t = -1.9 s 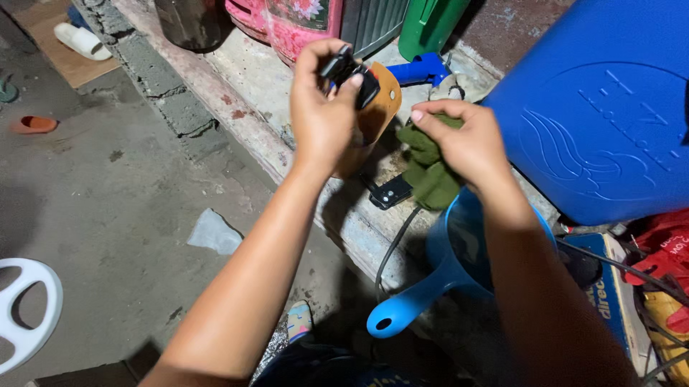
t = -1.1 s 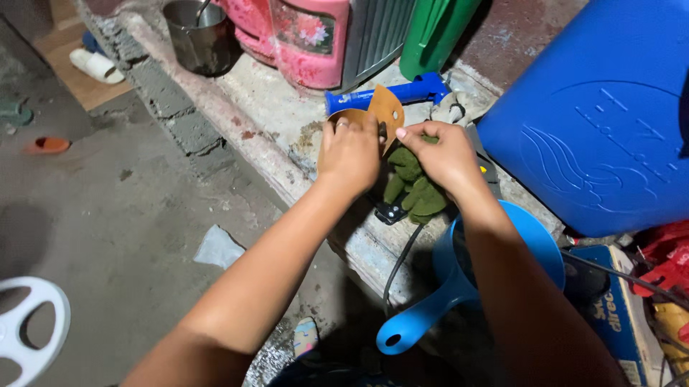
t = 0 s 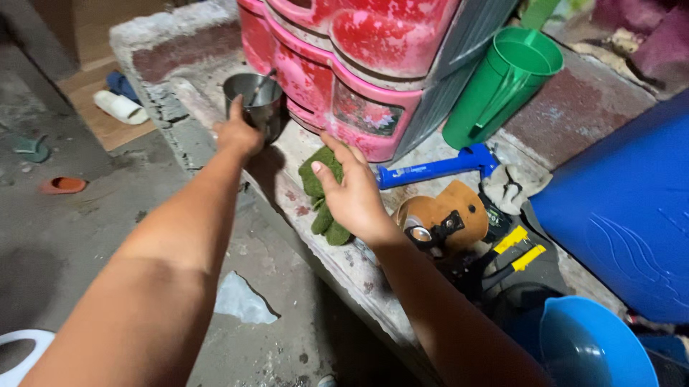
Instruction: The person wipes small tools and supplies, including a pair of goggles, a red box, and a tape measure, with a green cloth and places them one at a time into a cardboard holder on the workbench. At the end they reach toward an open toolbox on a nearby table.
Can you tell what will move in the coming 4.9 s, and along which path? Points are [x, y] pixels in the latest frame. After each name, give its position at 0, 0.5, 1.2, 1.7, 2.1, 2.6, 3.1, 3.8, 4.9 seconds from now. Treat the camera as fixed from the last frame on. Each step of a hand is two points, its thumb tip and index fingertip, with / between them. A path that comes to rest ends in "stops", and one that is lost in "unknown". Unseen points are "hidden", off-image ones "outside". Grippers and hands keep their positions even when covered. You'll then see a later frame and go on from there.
green cloth: [325, 196] [336, 205] [427, 215] [563, 174] [575, 155] [544, 159] [568, 128] [557, 114] [545, 120]
steel mug with scraps: [255, 105] [256, 128] [387, 133] [614, 77] [612, 68] [604, 76] [637, 36] [610, 32] [619, 25]
left hand: [263, 126]/[234, 95] [251, 151]/[241, 147] [352, 166]/[341, 161] [558, 96]/[547, 78] [557, 108]/[562, 39] [542, 101]/[558, 25] [559, 77]/outside [563, 73]/[575, 11] [560, 83]/[572, 22]
right hand: [315, 163]/[323, 130] [329, 173]/[334, 148] [409, 188]/[413, 134] [578, 118]/[626, 94] [586, 97]/[632, 77] [585, 103]/[628, 89] [618, 60]/[666, 48] [601, 49]/[637, 38] [570, 53]/[671, 25]

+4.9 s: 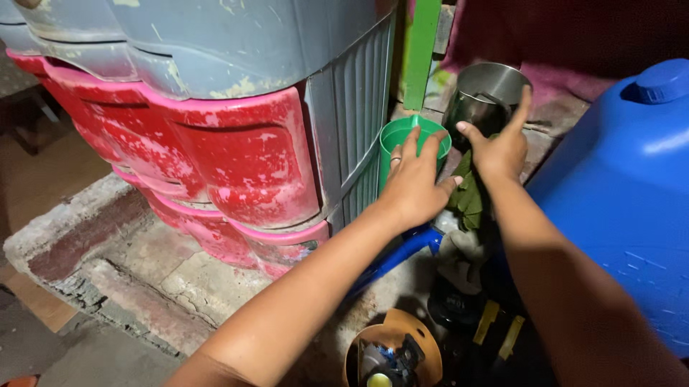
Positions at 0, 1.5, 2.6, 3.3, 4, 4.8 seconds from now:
green cloth: [467, 191] [462, 171] [468, 191] [483, 195] [477, 185] [470, 176]
left hand: [457, 181]/[442, 128] [459, 182]/[442, 133] [454, 180]/[434, 134] [451, 182]/[432, 135] [446, 183]/[427, 134] [445, 186]/[427, 140]
right hand: [461, 129]/[531, 90] [454, 120]/[503, 107] [468, 129]/[500, 123] [483, 137]/[533, 125] [470, 129]/[505, 138] [458, 113]/[492, 106]

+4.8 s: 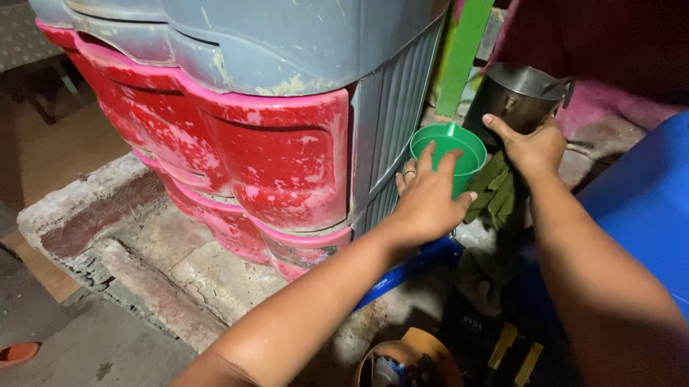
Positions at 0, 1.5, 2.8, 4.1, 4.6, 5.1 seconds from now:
green cloth: [492, 190] [486, 188] [502, 222] outside outside outside
steel mug with scraps: [515, 104] [489, 108] [487, 117] [487, 117] hidden hidden
left hand: [471, 201]/[456, 150] [465, 213]/[456, 161] [471, 221]/[466, 168] outside outside outside
right hand: [488, 124]/[524, 119] [487, 121]/[513, 102] [513, 148]/[521, 137] outside outside outside

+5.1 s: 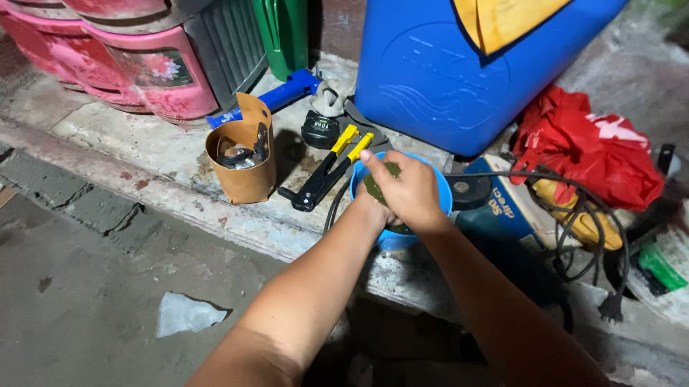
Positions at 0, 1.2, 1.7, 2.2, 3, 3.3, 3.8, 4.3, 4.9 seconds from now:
green cloth: [379, 187] [404, 178] [403, 168] [406, 174] [401, 184] [416, 160] [402, 150] hidden hidden
left hand: [395, 165]/[414, 167] [381, 155]/[382, 159] [415, 151]/[390, 146] [399, 151]/[402, 151] [370, 154]/[387, 161] [440, 155]/[424, 147] [397, 125]/[402, 131] [446, 139]/[437, 141] [443, 151]/[437, 151]
right hand: [371, 162]/[386, 177] [416, 157]/[407, 159] [415, 160]/[392, 160] [434, 121]/[414, 156] [422, 126]/[413, 158] [435, 137]/[426, 139] [385, 124]/[392, 141] [358, 179]/[376, 187] [367, 200]/[366, 194]

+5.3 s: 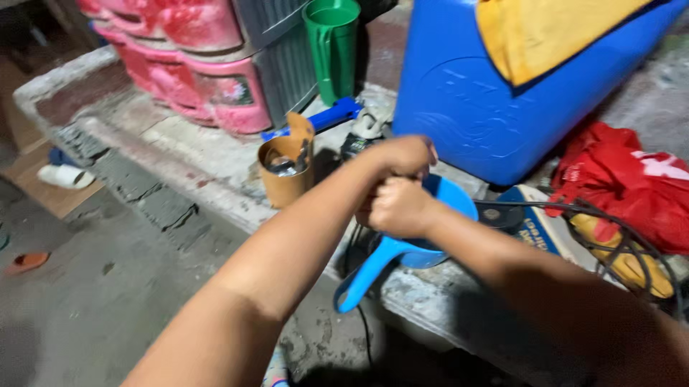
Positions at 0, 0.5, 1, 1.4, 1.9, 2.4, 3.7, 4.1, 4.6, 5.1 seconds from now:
green cloth: hidden [204, 171] [48, 180] outside outside outside outside outside outside outside
left hand: [433, 165]/[434, 165] [189, 135]/[206, 142] [21, 189]/[31, 173] outside outside outside outside outside outside outside
right hand: [373, 225]/[377, 218] [205, 189]/[182, 157] [58, 156]/[67, 159] outside outside outside outside outside outside outside

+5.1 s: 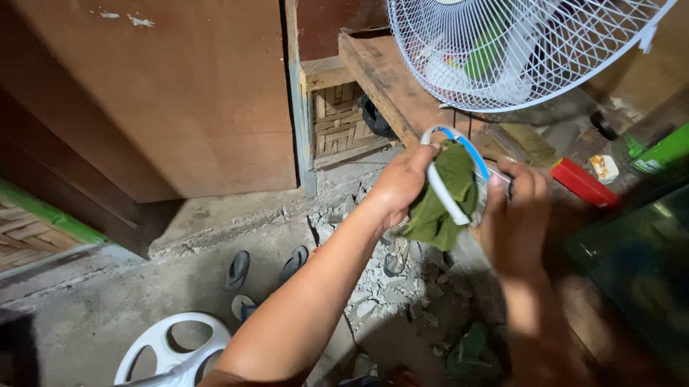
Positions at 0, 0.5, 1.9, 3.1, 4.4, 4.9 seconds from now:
green cloth: [444, 196] [440, 191] [419, 213] [411, 217] [404, 228] [390, 260]
curved white and blue plastic strip: [452, 156] [448, 146] [372, 126] [369, 132] [355, 135] [320, 176]
red box: [584, 183] [584, 183] [584, 183] [544, 114] hidden outside
small white and orange packet: [604, 168] [604, 168] [604, 168] hidden [629, 198] hidden
black round disc: [603, 126] [603, 126] [603, 126] hidden [626, 146] [524, 268]
thin black cord loop: hidden hidden [431, 180] [424, 186] [419, 192] [400, 209]
left hand: [433, 148]/[446, 154] [422, 142]/[441, 151] [428, 154]/[422, 150] [420, 157]/[416, 155] [413, 160]/[407, 160] [381, 184]/[386, 183]
right hand: [487, 182]/[495, 166] [530, 192]/[529, 180] [534, 182]/[552, 159] [542, 140]/[572, 140] [557, 182]/[588, 153] [467, 232]/[484, 178]

